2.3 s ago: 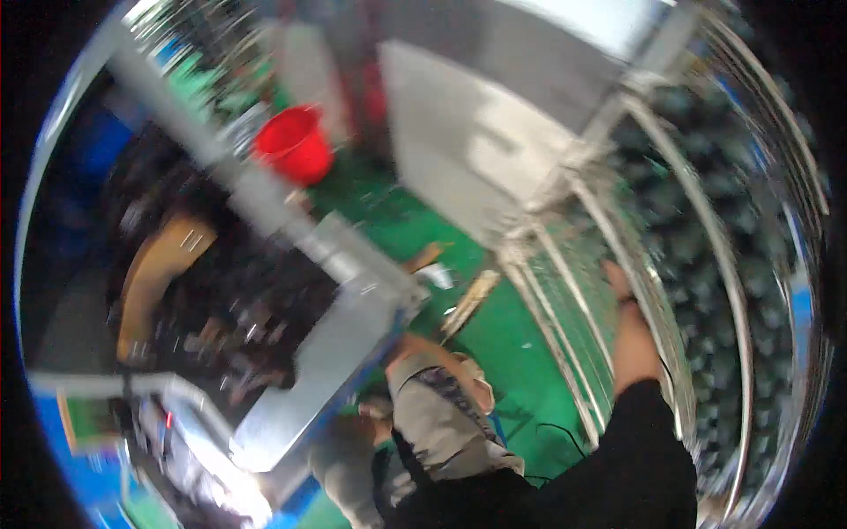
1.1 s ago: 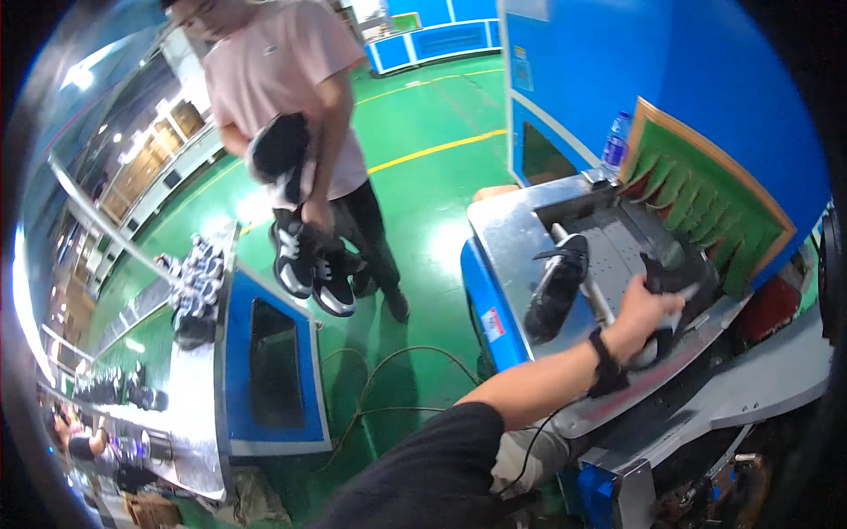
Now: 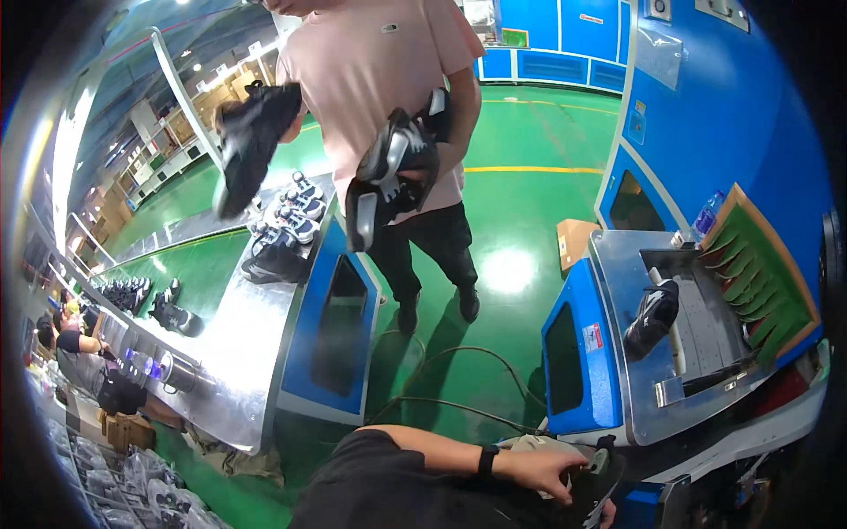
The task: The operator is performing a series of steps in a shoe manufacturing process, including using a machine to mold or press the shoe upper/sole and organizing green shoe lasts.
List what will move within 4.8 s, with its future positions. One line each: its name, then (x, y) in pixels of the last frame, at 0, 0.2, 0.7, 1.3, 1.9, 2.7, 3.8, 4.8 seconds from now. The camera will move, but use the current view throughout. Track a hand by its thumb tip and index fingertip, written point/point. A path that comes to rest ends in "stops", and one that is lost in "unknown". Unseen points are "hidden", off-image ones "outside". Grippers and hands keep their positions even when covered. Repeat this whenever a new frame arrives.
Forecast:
black sneaker with white trim: (589, 489) (585, 493) (599, 499) (596, 504) outside hidden outside outside
green shoe last: (600, 462) (591, 465) (589, 478) (587, 493) outside hidden outside hidden
left hand: (566, 497)/(593, 467) (563, 495)/(569, 482) (545, 516)/(541, 518) (568, 513)/(563, 511) outside outside outside outside
right hand: (593, 497)/(605, 482) (591, 495)/(603, 480) (592, 495)/(598, 482) (598, 506)/(600, 493) outside unknown

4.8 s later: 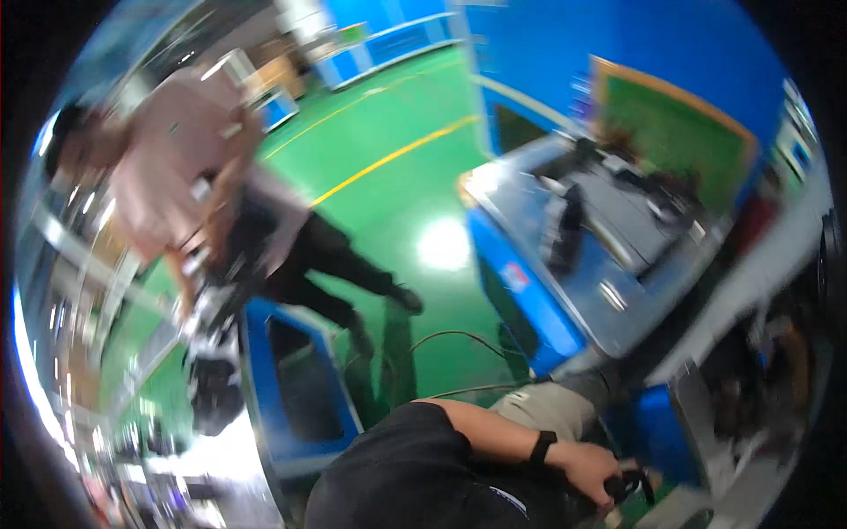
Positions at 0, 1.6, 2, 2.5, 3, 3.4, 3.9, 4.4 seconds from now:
black sneaker with white trim: (564, 231) (564, 231) (526, 249) (250, 411) (255, 451) (256, 416) (230, 443) (246, 447)
black sneaker with white trim: (625, 487) (583, 220) (552, 283) (279, 422) (278, 465) (287, 443) (259, 450) (276, 464)
left hand: (603, 507)/(605, 484) (587, 254)/(567, 245) (529, 302)/(514, 290) (259, 453)/(251, 443) (245, 479)/(245, 474) (246, 474)/(244, 461) (232, 476)/(231, 471) (241, 479)/(240, 474)
right hand: outside (640, 522)/(643, 519) (641, 456)/(646, 451) (620, 420)/(625, 409) (616, 422)/(620, 411) (609, 432)/(614, 422) (608, 426)/(613, 418) (607, 431)/(609, 426)

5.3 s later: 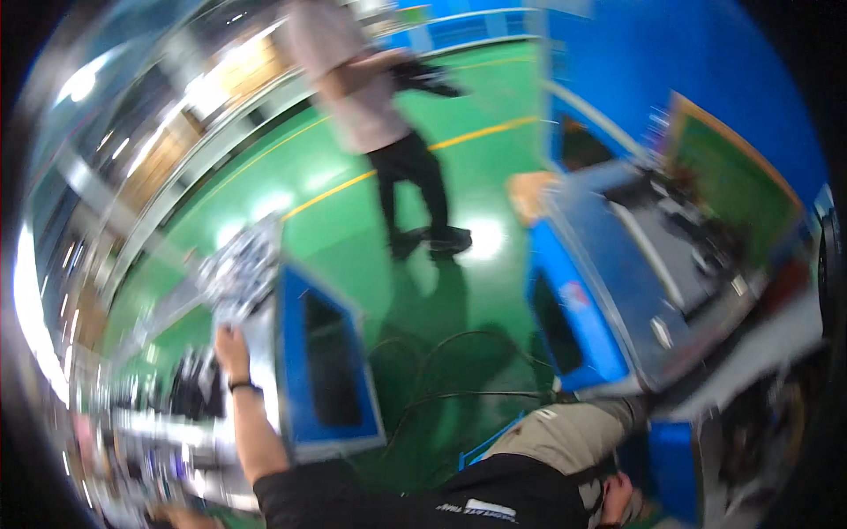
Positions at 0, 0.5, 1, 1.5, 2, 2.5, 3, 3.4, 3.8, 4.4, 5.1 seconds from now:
black sneaker with white trim: (719, 249) (719, 249) (709, 247) (675, 439) (649, 493) (760, 496) hidden (741, 484) (691, 524) hidden (775, 461)
left hand: (235, 327)/(230, 326) (664, 249)/(662, 229) (698, 259)/(695, 235) (654, 442)/(659, 432) (627, 486)/(621, 479) (680, 485)/(672, 482) (628, 511)/(624, 504) (673, 482)/(664, 480) (662, 522)/(668, 506) (655, 503)/(651, 500) (643, 505)/(639, 501)
right hand: (612, 478)/(614, 472) (599, 516)/(608, 514) (616, 503)/(625, 501) (665, 457)/(704, 444) (618, 506)/(667, 495) unknown

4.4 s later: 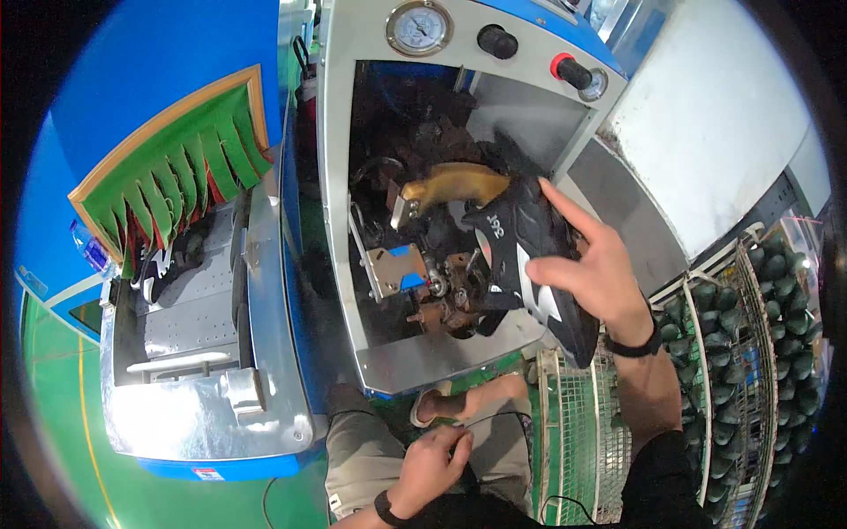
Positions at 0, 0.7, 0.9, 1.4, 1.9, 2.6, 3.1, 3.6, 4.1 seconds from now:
black sneaker with white trim: (540, 264) (507, 248) (511, 238) (494, 455) (429, 474) (478, 446) (146, 389) (127, 423) (133, 413)
black sneaker with white trim: (173, 261) (173, 261) (173, 261) (173, 261) (173, 261) (173, 261) (173, 261) (173, 261) (190, 271)
green shoe last: hidden hidden hidden (498, 288) (489, 282) (599, 436) hidden hidden hidden
left hand: (468, 436)/(463, 432) (467, 440)/(461, 437) (479, 450)/(473, 444) (458, 427)/(483, 429) (431, 491)/(425, 472) (464, 479)/(457, 453) (151, 460)/(138, 437) (141, 359)/(114, 338) (188, 302)/(198, 309)
right hand: (537, 271)/(540, 194) (487, 228)/(499, 165) (492, 222)/(516, 153) (512, 488)/(509, 440) (515, 361)/(554, 284) (604, 446)/(606, 450) (590, 423)/(591, 417) (461, 420)/(460, 416) (446, 414)/(445, 403)

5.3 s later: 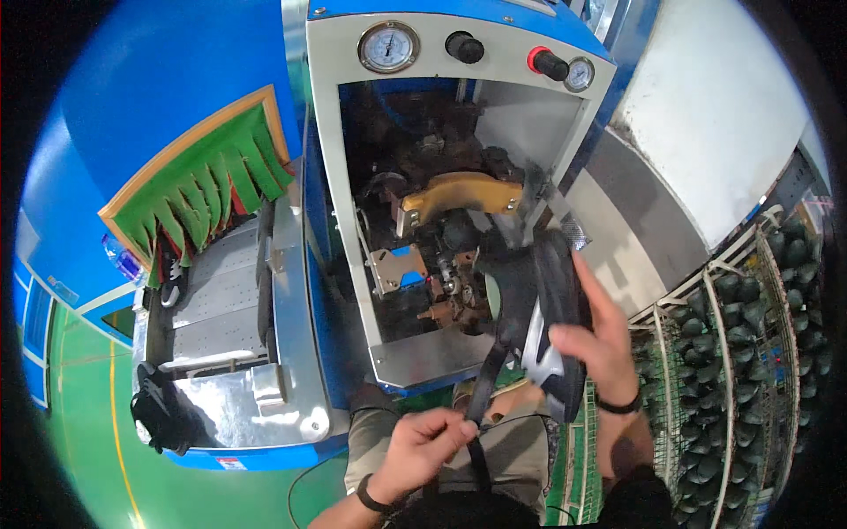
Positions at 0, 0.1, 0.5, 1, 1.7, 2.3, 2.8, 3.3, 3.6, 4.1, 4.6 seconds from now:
black sneaker with white trim: (161, 409) (161, 409) (161, 409) (161, 409) (161, 409) (161, 409) (161, 409) (161, 409) (161, 409) (174, 496) hidden
black sneaker with white trim: (540, 321) (541, 282) (502, 237) (505, 233) (461, 459) (512, 441) (549, 446) (390, 452) (189, 395) (194, 500) hidden
green shoe last: (494, 296) (487, 261) hidden hidden (488, 281) (570, 403) (640, 473) hidden hidden hidden hidden
left hand: (470, 427)/(470, 434) (466, 393)/(470, 404) (446, 325)/(465, 337) (471, 358)/(482, 368) (474, 441)/(448, 442) (480, 467)/(466, 452) (502, 478)/(501, 465) (313, 486)/(318, 461) (199, 437)/(185, 428) (216, 527)/(206, 528) unknown
right hand: (552, 331)/(563, 253) (543, 286)/(549, 213) (487, 231)/(481, 179) (498, 214)/(508, 155) (532, 277)/(484, 271) (565, 434)/(584, 406) (631, 477)/(639, 480) (614, 452)/(620, 447) (538, 394)/(536, 386) (434, 409)/(431, 397) (401, 421)/(395, 411)

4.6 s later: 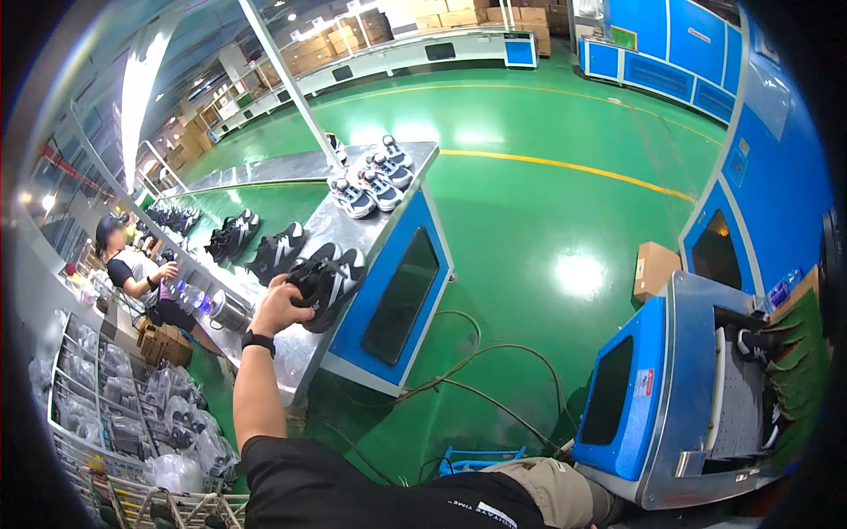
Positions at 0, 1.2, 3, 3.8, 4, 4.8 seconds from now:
black sneaker with white trim: (310, 271) (256, 220) hidden hidden hidden hidden
black sneaker with white trim: (333, 288) (263, 245) hidden hidden hidden hidden
black sneaker with white trim: (770, 413) hidden (744, 452) outside hidden hidden
left hand: (310, 314)/(300, 302) (295, 248)/(274, 246) (735, 447)/(754, 422) outside outside outside
right hand: outside/(592, 526) outside/(594, 526) outside outside unknown

